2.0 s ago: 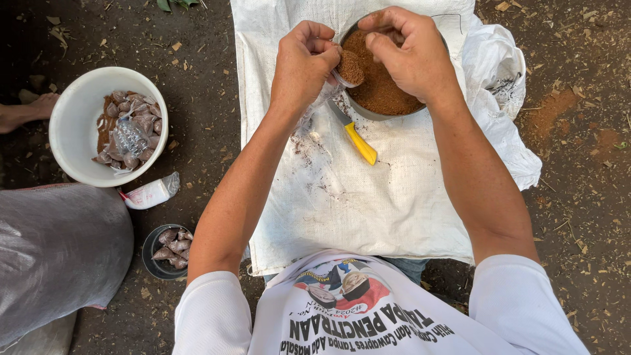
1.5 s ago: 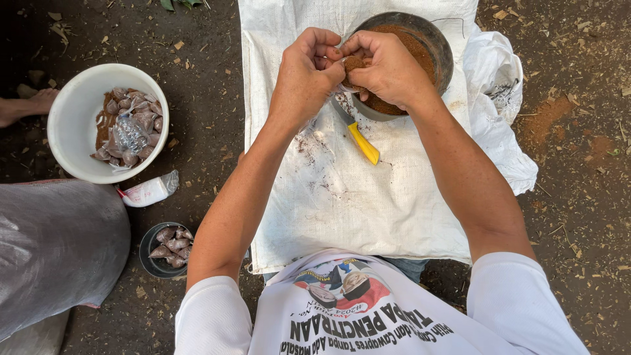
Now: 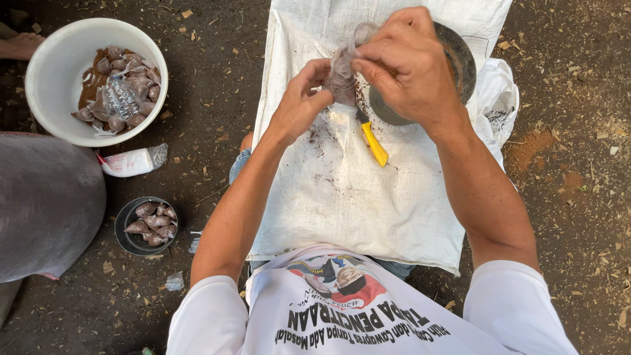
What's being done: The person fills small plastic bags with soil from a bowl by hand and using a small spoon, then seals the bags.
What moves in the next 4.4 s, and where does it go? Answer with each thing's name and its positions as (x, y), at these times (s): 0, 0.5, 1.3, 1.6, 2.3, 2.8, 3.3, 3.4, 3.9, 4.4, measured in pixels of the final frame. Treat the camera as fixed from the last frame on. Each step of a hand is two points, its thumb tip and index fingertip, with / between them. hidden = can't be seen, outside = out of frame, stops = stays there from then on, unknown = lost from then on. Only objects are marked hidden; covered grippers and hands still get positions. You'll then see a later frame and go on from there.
small clear plastic bag of soil: (343, 75) (344, 91) (344, 115) (346, 121) (353, 129) (354, 129) (356, 128) (357, 126) (362, 122) (358, 130)
left hand: (331, 100)/(335, 64) (333, 125)/(342, 95) (346, 132)/(341, 105) (349, 131)/(348, 122) (341, 133)/(351, 129) (360, 143)/(369, 144) (360, 151)/(367, 142) (358, 150)/(365, 140) (358, 146)/(362, 134) (354, 153)/(356, 123)
right hand: (362, 62)/(366, 53) (348, 81)/(353, 76) (346, 102)/(351, 96) (350, 112)/(358, 107) (361, 115)/(369, 112) (349, 109)/(355, 106) (354, 102)/(362, 99) (358, 98)/(364, 96) (365, 88)/(372, 85) (360, 90)/(371, 83)

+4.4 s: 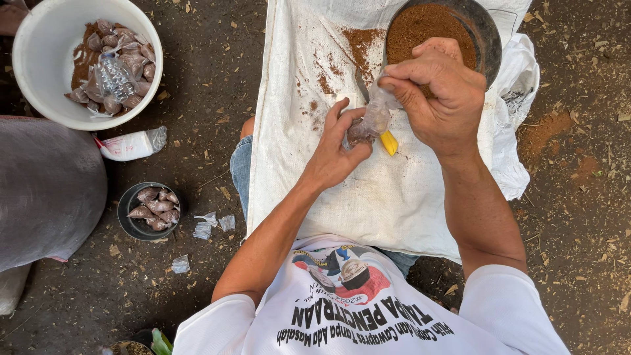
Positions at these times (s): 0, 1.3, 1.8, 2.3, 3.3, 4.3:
small clear plastic bag of soil: (372, 118) (358, 152) (351, 155) (360, 154) (353, 176) hidden
left hand: (366, 142)/(369, 110) (363, 122)/(368, 146) (358, 152)/(365, 147) (359, 146)/(373, 151) (362, 182)/(376, 176) (375, 251)/(368, 240)
right hand: (377, 75)/(390, 67) (373, 153)/(349, 121) (384, 149)/(359, 125) (391, 157)/(362, 122) (378, 176)/(383, 170) (391, 248)/(418, 242)

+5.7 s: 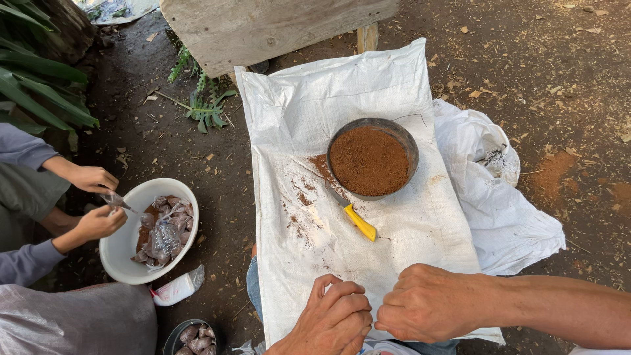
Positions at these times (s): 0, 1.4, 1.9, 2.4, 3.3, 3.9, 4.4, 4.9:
small clear plastic bag of soil: hidden (349, 281) (377, 261) (379, 311) (343, 265) (357, 259) (357, 255) (350, 260)
left hand: (369, 329)/(364, 325) (354, 316)/(362, 306) (361, 275)/(369, 261) (365, 331)/(372, 326) (347, 262)/(344, 265) (354, 266)/(352, 266) (354, 269)/(348, 266) (348, 268)/(346, 256)
right hand: (385, 331)/(405, 321) (375, 315)/(392, 311) (367, 306)/(365, 318) (366, 301)/(364, 296) (353, 283)/(352, 265) (363, 271)/(365, 264) (363, 269)/(367, 266) (358, 268)/(359, 265)

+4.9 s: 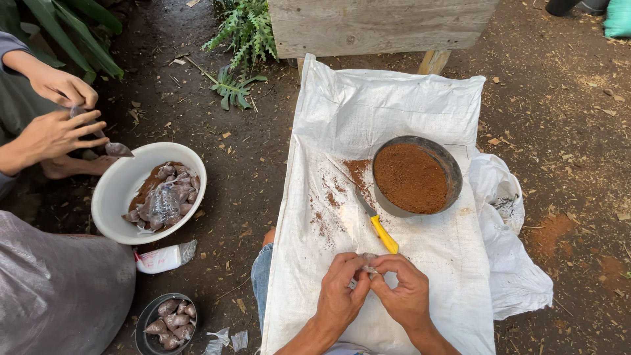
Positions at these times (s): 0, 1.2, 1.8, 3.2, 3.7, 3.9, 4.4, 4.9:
small clear plastic bag of soil: (367, 265) (348, 264) (345, 268) (369, 278) (372, 290) (374, 292) (375, 254) (372, 241)
left hand: (365, 272)/(366, 260) (352, 267)/(356, 270) (350, 273)/(350, 261) (369, 286)/(368, 282) (375, 287)/(372, 283) (376, 281)/(374, 278) (375, 241)/(369, 234) (370, 230)/(365, 226)
right hand: (371, 275)/(375, 272) (360, 272)/(353, 256) (361, 276)/(364, 272) (384, 269)/(386, 272) (386, 259)/(390, 263) (385, 256)/(391, 260) (392, 213)/(403, 216) (383, 186)/(396, 192)

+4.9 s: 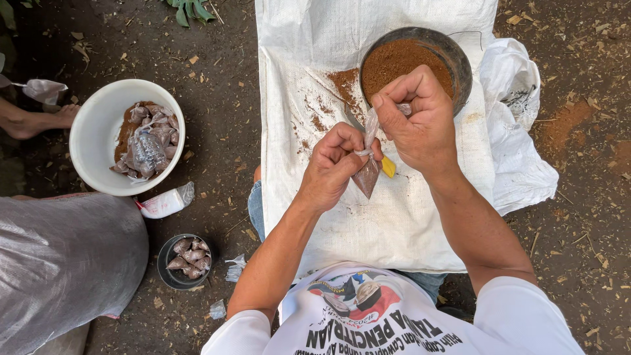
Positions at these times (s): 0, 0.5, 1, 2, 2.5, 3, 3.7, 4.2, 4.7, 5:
small clear plastic bag of soil: (367, 169) (367, 170) (369, 168) (362, 187) (351, 214) (359, 267) (388, 285) (391, 290) (374, 281) (361, 224)
left hand: (364, 156)/(358, 152) (371, 149)/(366, 154) (373, 150)/(383, 147) (363, 170)/(372, 175) (358, 190)/(364, 198) (378, 260)/(378, 264) (397, 271)/(400, 275) (388, 294)/(389, 294) (374, 270)/(379, 278) (361, 217)/(369, 214)
right hand: (377, 99)/(394, 104) (376, 99)/(393, 100) (382, 96)/(390, 90) (395, 86)/(405, 74) (367, 205)/(346, 174) (414, 266)/(399, 247) (417, 282)/(450, 269) (423, 293)/(455, 281) (395, 253)/(405, 246) (373, 227)/(377, 225)

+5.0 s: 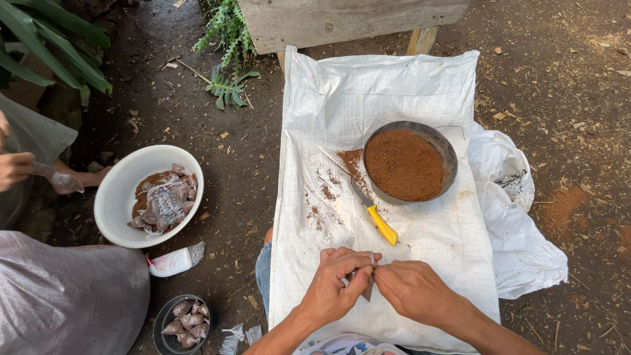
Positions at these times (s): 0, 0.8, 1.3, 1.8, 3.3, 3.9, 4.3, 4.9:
small clear plastic bag of soil: (366, 281) (366, 284) (362, 279) (358, 285) (358, 243) (353, 243) (356, 249) (365, 255)
left hand: (366, 272)/(373, 271) (366, 274)/(370, 279) (370, 296)/(370, 298) (364, 282)/(362, 282) (363, 247)/(363, 240) (362, 246)/(356, 236) (364, 250)/(362, 246) (360, 251)/(368, 247)
right hand: (377, 285)/(382, 283) (374, 277)/(369, 261) (378, 300)/(381, 290) (368, 283)/(375, 275) (369, 252)/(372, 247) (370, 249)/(372, 243) (369, 245)/(370, 238) (371, 249)/(373, 241)

